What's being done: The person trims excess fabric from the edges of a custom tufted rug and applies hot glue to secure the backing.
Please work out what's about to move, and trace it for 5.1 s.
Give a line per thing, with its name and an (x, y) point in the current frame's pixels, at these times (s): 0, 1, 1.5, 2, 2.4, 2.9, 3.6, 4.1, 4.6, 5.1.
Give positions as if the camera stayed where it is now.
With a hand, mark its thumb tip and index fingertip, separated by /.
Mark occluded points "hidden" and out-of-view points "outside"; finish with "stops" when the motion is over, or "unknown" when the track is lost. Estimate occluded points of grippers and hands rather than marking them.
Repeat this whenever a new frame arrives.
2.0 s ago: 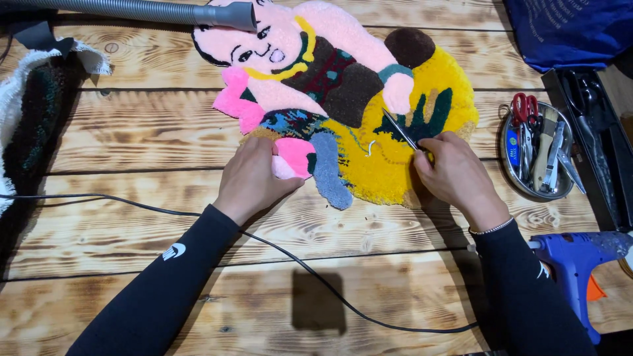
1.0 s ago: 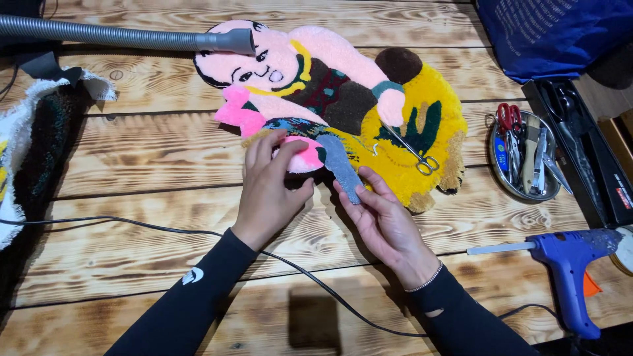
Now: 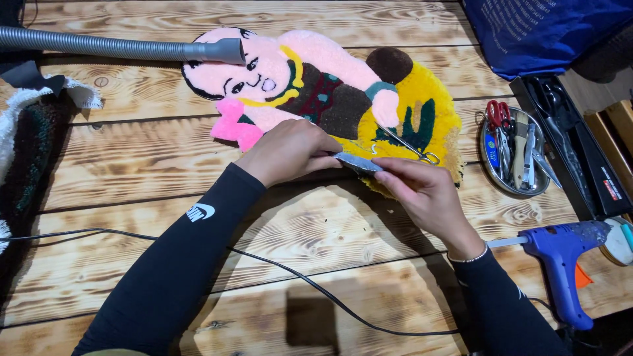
colorful tufted rug: (332, 111) (334, 110) (337, 114) (340, 109) (336, 118) (329, 129) (314, 139) (309, 138) stops
long silver scissors: (411, 147) (418, 157) (409, 166) (400, 165) (390, 173) (361, 191) (345, 251) (346, 275) (334, 282) (346, 267)
left hand: (337, 166)/(336, 154) (357, 176)/(383, 142) (351, 168)/(366, 148) (341, 165)/(349, 146) (328, 175)/(337, 160) (309, 200)/(307, 182) (297, 249)/(302, 228) (315, 254)/(317, 230) (308, 256)/(314, 242) (310, 254)/(317, 240)
right hand: (381, 179)/(378, 162) (431, 186)/(435, 175) (427, 198)/(430, 174) (417, 196)/(417, 175) (407, 201)/(406, 181) (384, 211)/(382, 192) (362, 280)/(367, 257) (350, 306)/(360, 318) (338, 320)/(348, 332) (344, 308)/(342, 309)

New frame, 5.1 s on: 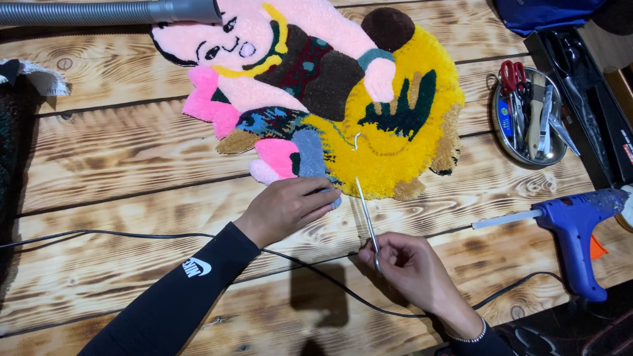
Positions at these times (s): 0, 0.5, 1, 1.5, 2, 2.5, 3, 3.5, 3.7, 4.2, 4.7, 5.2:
long silver scissors: (368, 220) (340, 161) (356, 166) (369, 222) (378, 215) (377, 217) (376, 219) (378, 220) (380, 221) (381, 217) stops
left hand: (328, 211)/(334, 197) (311, 198)/(318, 206) (337, 171)/(338, 173) (337, 182)/(333, 171) (341, 185)/(336, 169) (343, 186)/(339, 172) (344, 186)/(342, 169) stops
right hand: (364, 261)/(360, 262) (334, 199)/(335, 207) (351, 203)/(348, 199) (370, 259)/(375, 259) (392, 249)/(389, 250) (385, 255)/(384, 248) (385, 254)/(384, 252) (386, 253)/(389, 256) (388, 257)/(386, 253) (398, 250)/(388, 247) (396, 257)/(396, 252) (404, 244)/(394, 246)

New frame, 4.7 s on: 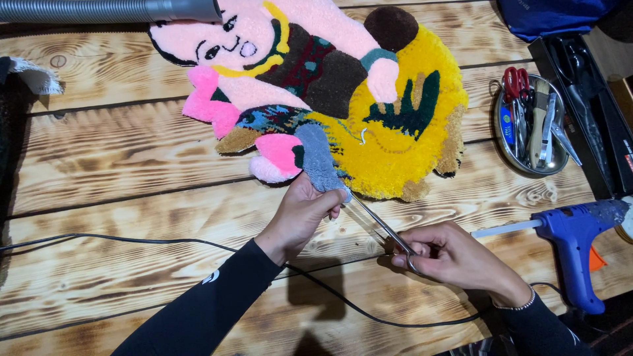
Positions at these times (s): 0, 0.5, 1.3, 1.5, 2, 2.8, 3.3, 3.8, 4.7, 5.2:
right hand: (399, 267)/(398, 261) (406, 253)/(396, 255) (405, 252)/(395, 255) (403, 251)/(396, 255) (403, 254)/(394, 255) (398, 258)/(399, 256) (402, 249)/(392, 252) (401, 257)/(395, 254) (405, 245)/(396, 252) (405, 250)/(392, 245)

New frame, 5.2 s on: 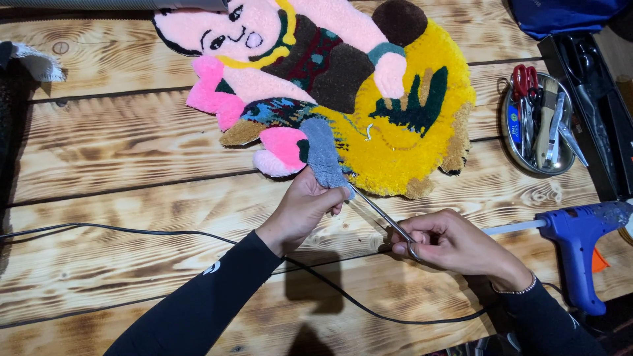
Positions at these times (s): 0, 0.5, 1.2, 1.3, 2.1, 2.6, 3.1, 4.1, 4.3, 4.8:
right hand: (406, 249)/(393, 244) (408, 243)/(396, 242) (408, 241)/(395, 240) (405, 241)/(395, 243) (380, 259)/(379, 250) (386, 253)/(377, 241) (383, 256)/(382, 249) (391, 252)/(384, 246) (388, 257)/(384, 248) (388, 258)/(384, 246)

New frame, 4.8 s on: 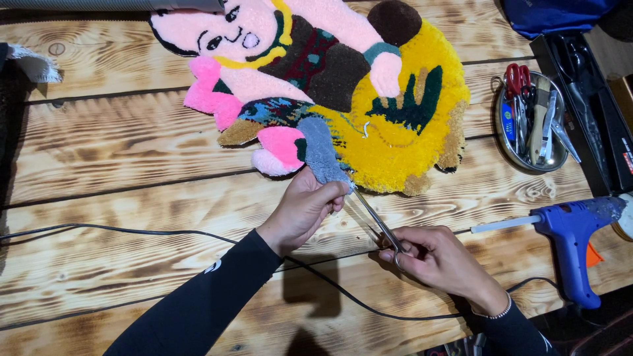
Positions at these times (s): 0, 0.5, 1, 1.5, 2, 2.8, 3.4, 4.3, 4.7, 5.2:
right hand: (387, 257)/(383, 245) (392, 253)/(387, 248) (394, 251)/(389, 247) (390, 254)/(391, 250) (389, 251)/(386, 248) (390, 257)/(395, 250) (395, 251)/(387, 240) (378, 260)/(384, 251) (380, 255)/(371, 246) (371, 256)/(368, 247)

